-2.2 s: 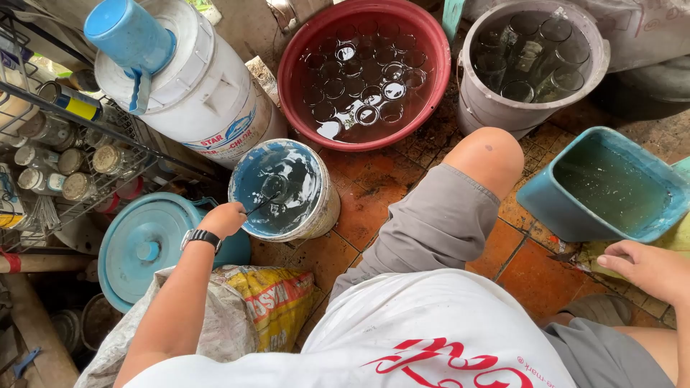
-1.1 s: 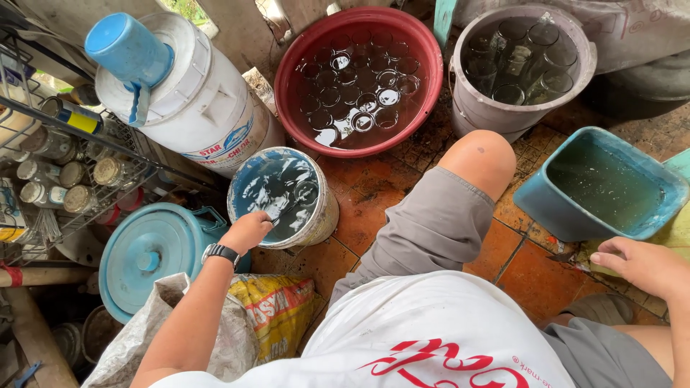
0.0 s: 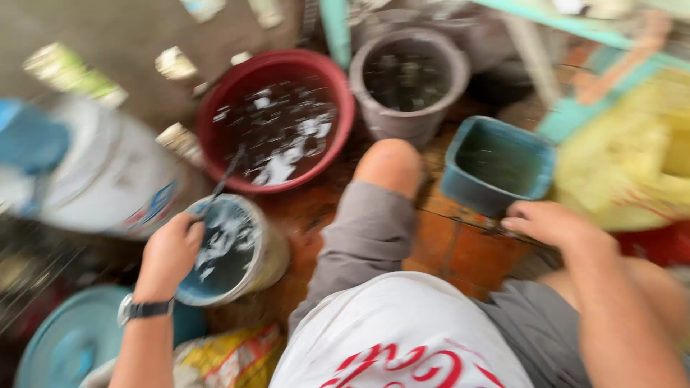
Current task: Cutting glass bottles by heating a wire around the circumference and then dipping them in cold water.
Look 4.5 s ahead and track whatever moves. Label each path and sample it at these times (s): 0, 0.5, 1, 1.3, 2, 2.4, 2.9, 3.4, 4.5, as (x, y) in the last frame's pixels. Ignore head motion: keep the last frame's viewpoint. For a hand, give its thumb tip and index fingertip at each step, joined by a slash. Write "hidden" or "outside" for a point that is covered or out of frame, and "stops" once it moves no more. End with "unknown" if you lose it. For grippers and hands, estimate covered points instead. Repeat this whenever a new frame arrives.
black twisted wire hook: (220, 185) (444, 127) (554, 149) (546, 170) (532, 170) (520, 172) (509, 176) (504, 176) (564, 108)
small strainer with red handle: hidden outside outside outside outside outside outside outside (482, 132)
left hand: (196, 227)/(200, 236) (421, 168)/(425, 162) (523, 201)/(525, 202) (538, 222)/(530, 221) (470, 109)/(471, 115) (383, 9)/(382, 12) outside outside (459, 140)/(456, 145)
right hand: (507, 224)/(512, 224) (515, 199)/(512, 200) (534, 188)/(522, 207) (532, 203)/(552, 223) (555, 212)/(571, 226) (561, 211)/(563, 217) (549, 210)/(552, 215) (546, 211)/(556, 217) (622, 169)/(612, 176)

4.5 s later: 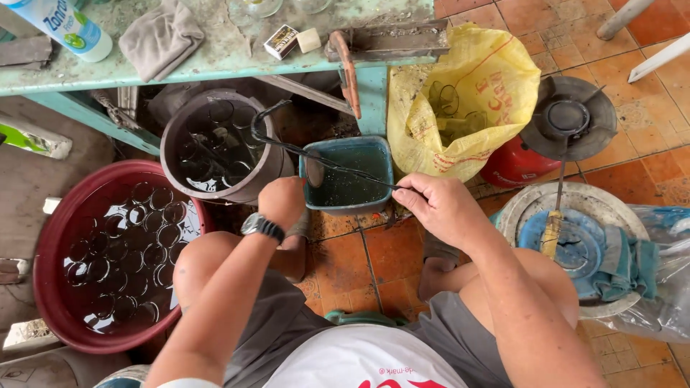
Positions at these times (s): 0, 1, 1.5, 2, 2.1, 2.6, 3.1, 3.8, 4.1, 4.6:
black twisted wire hook: (323, 163) (337, 151) (337, 149) (327, 135) (324, 138) (315, 145) (313, 134) (318, 143) (313, 147) (313, 149)
small strainer with red handle: (309, 172) (376, 162) (375, 188) (323, 174) (296, 157) (267, 123) (315, 151) (346, 173) (328, 188) (333, 194)
left hand: (295, 190)/(297, 194) (363, 177)/(366, 181) (353, 197)/(360, 194) (296, 188)/(307, 183) (270, 177)/(282, 169) (248, 148)/(252, 138) (285, 167)/(295, 162) (333, 175)/(327, 179) (314, 185)/(308, 185) (303, 183)/(308, 187)
right hand: (398, 193)/(398, 199) (425, 185)/(422, 191) (423, 184)/(422, 190) (414, 180)/(413, 183) (410, 177)/(410, 184) (394, 175)/(396, 182) (396, 168)/(397, 176) (397, 172)/(399, 179) (394, 173)/(393, 181) (387, 174)/(388, 179)

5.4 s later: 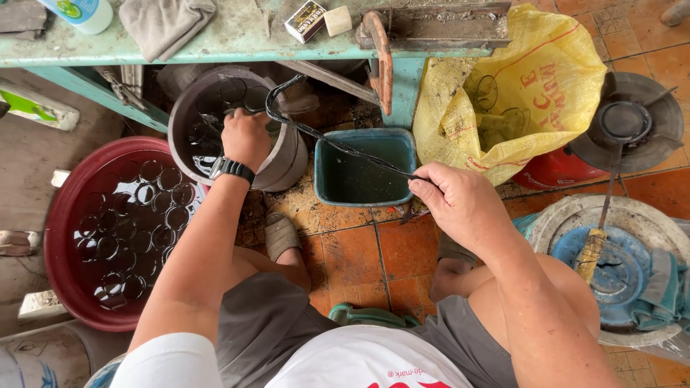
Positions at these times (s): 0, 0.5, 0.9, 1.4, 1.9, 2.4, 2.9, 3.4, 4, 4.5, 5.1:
black twisted wire hook: (332, 140) (334, 139) (333, 143) (334, 145) (346, 145) (350, 147) (341, 146) (331, 131) (332, 134) (329, 138) (336, 136)
small strainer with red handle: (289, 107) (278, 92) (279, 108) (337, 153) (340, 163) (374, 187) (386, 184) (369, 169) (287, 99) (287, 97) (280, 113)
left hand: (259, 126)/(267, 121) (260, 101)/(259, 101) (258, 126)/(258, 122) (303, 167)/(311, 168) (324, 177)/(323, 183) (351, 190)/(357, 189) (354, 191)/(365, 189) (327, 184)/(341, 178) (264, 117)/(266, 121) (265, 117)/(264, 118) (266, 136)/(265, 132)
right hand: (416, 180)/(415, 187) (416, 178)/(417, 181) (417, 181)/(417, 186) (422, 183)/(420, 186) (430, 185)/(430, 187) (437, 184)/(434, 190) (426, 186)/(426, 190) (418, 177)/(418, 181) (415, 176)/(417, 177) (413, 174)/(412, 180) (421, 173)/(419, 180)

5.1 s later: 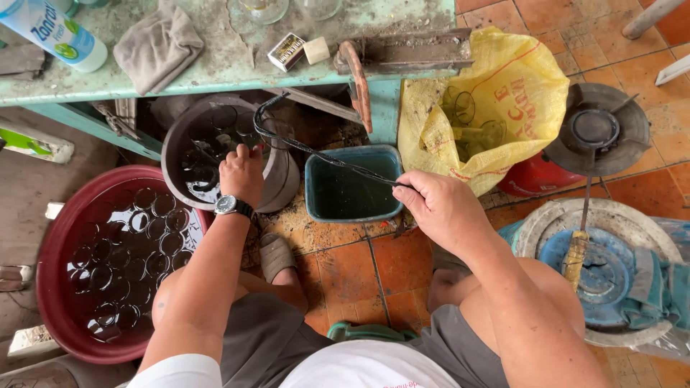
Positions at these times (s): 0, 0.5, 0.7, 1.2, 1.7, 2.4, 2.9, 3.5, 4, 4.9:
small strainer with red handle: (270, 136) (326, 160) (346, 168) (367, 169) (326, 176) (322, 184) (333, 202) (370, 202) (378, 200) (291, 140)
left hand: (256, 158)/(255, 154) (292, 178)/(300, 173) (325, 181)/(330, 177) (347, 171)/(348, 169) (312, 177)/(311, 180) (306, 182)/(303, 186) (309, 211)/(310, 216) (346, 212)/(355, 208) (358, 210)/(365, 205) (257, 158)/(269, 154)

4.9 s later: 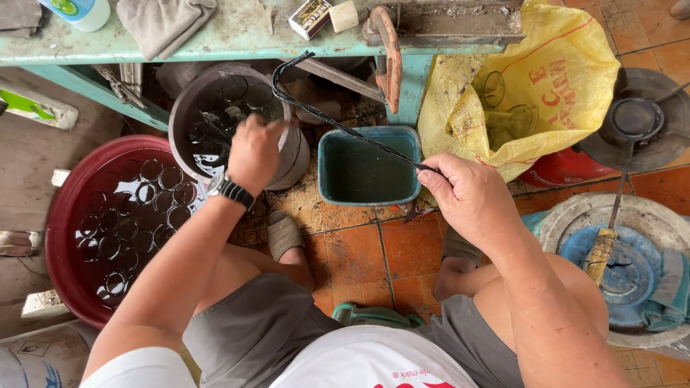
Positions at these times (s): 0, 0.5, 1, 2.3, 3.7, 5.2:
small strainer with red handle: (307, 116) (289, 95) (288, 95) (386, 163) (395, 181) (362, 187)
left hand: (271, 135)/(282, 130) (266, 112)/(266, 114) (262, 119)/(270, 109) (366, 168)/(368, 167) (373, 183)/(378, 183) (335, 187)/(340, 188)
right hand: (424, 171)/(425, 172) (424, 168)/(424, 174) (421, 173)/(423, 174) (438, 168)/(436, 173) stops

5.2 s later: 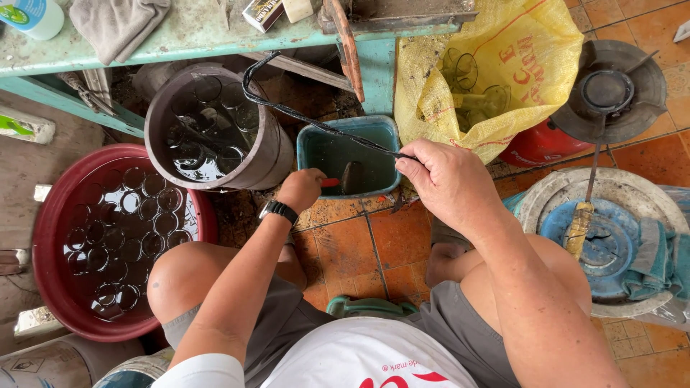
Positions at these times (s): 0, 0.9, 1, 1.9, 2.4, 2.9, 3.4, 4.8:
small strainer with red handle: (344, 180) (366, 167) (356, 160) (317, 161) (359, 180) (368, 171) (262, 82) (260, 97)
left hand: (317, 182)/(323, 183) (327, 176)/(336, 171) (312, 168)/(323, 165) (291, 163)/(297, 166) (328, 177)/(335, 178) (323, 170)/(336, 168) (233, 107)/(242, 100) (226, 129)/(228, 113)

